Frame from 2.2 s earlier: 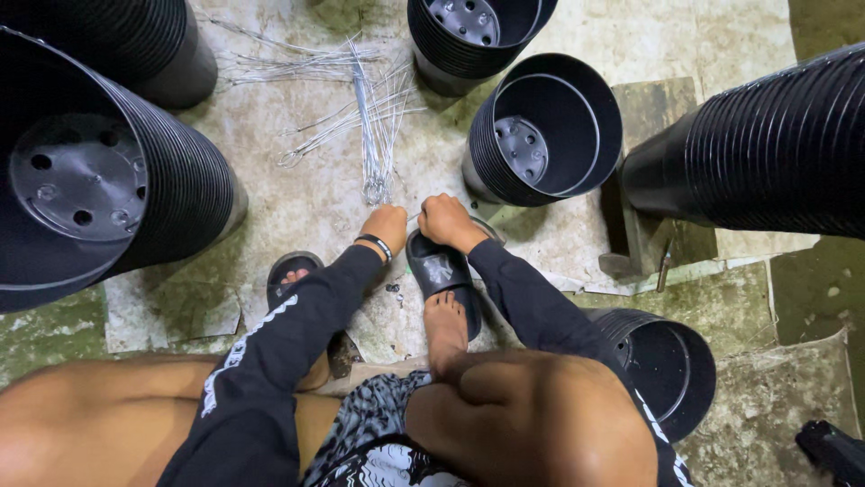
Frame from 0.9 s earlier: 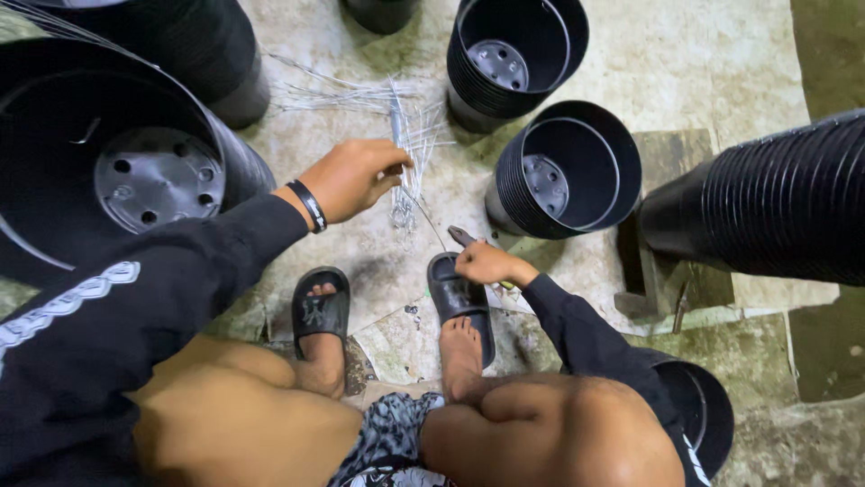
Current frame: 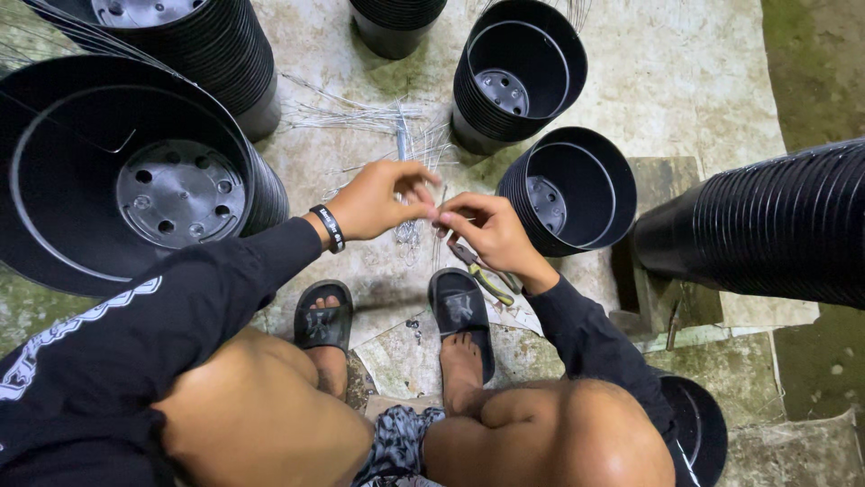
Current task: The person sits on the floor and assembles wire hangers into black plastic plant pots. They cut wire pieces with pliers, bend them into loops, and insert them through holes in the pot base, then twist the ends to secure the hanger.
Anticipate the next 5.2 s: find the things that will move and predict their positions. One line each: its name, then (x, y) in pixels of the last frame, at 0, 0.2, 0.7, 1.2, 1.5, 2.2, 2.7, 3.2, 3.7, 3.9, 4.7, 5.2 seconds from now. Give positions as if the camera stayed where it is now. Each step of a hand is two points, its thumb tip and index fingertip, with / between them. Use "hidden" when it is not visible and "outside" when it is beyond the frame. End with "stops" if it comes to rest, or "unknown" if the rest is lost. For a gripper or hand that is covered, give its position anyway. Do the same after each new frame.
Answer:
left hand: (432, 212)/(438, 186) (431, 223)/(437, 209) (428, 216)/(437, 201) (438, 211)/(432, 210) (442, 202)/(436, 203) (446, 204)/(439, 200) (444, 203)/(437, 199) (435, 202)/(428, 198) (437, 191)/(430, 186) (435, 194)/(430, 181) (424, 197)/(422, 190) (434, 210)/(432, 206)
right hand: (445, 218)/(439, 215) (450, 208)/(442, 205) (445, 211)/(440, 201) (443, 219)/(443, 210) (441, 220)/(442, 211) (445, 211)/(448, 215) (444, 210)/(445, 214) (447, 214)/(452, 217) (433, 222)/(438, 211) (436, 221)/(439, 213) (458, 207)/(459, 210) (449, 199)/(446, 200)

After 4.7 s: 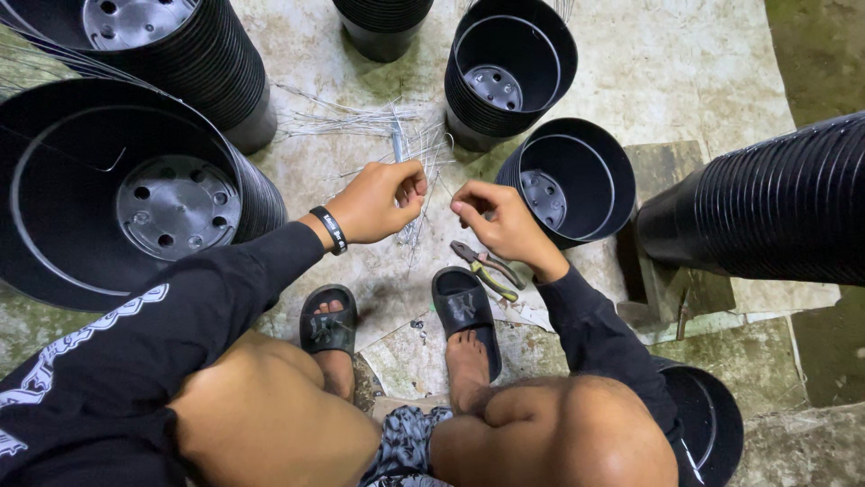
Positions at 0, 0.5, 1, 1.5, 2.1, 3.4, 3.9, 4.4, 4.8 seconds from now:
wire hanger with hook: (427, 198) (440, 203) (441, 202) (493, 159) (552, 132) (423, 169) (399, 166) (385, 161) (393, 162)
left hand: (419, 198)/(418, 190) (431, 210)/(428, 206) (432, 212)/(430, 208) (422, 208)/(415, 213) (398, 209)/(385, 222) (416, 157)/(422, 139) (377, 122)/(380, 121) (364, 103)/(372, 107) (375, 112)/(382, 121)
right hand: (454, 206)/(456, 209) (445, 198)/(443, 199) (445, 199)/(446, 204) (508, 137)/(506, 150) (595, 89)/(589, 107) (443, 162)/(442, 150) (473, 235)/(458, 243) (505, 267)/(486, 274) (488, 297)/(484, 305)

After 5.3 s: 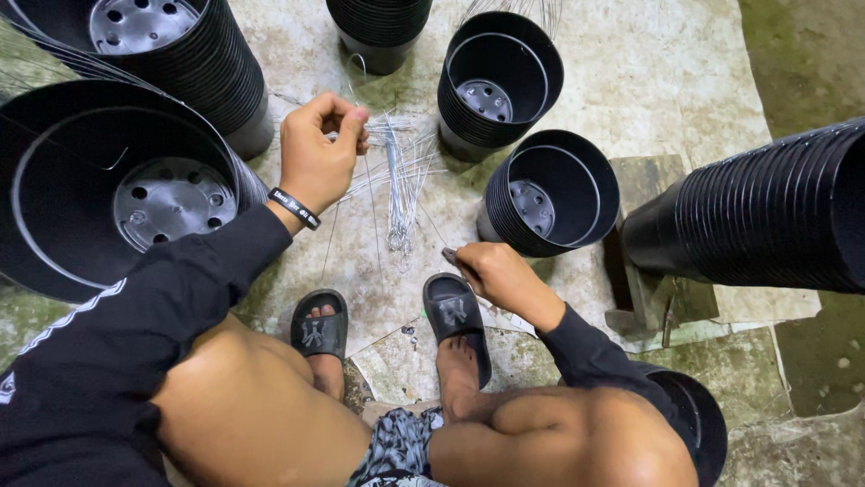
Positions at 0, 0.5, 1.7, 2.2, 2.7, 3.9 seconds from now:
wire hanger with hook: (372, 169) (382, 167) (314, 172) (346, 167) (382, 192) (409, 253)
small black plastic pot: (556, 191) (557, 190) (451, 204) (392, 271) (388, 277) (388, 277)
left hand: (367, 111)/(363, 124) (373, 125)/(375, 130) (238, 115)/(242, 109) (312, 120)/(307, 132) (384, 145)/(383, 148) (377, 247)/(384, 246)
right hand: (455, 270)/(463, 268) (510, 228)/(522, 212) (454, 290)/(455, 282) (397, 342)/(392, 328) (448, 268)/(438, 248) (466, 250)/(466, 253)

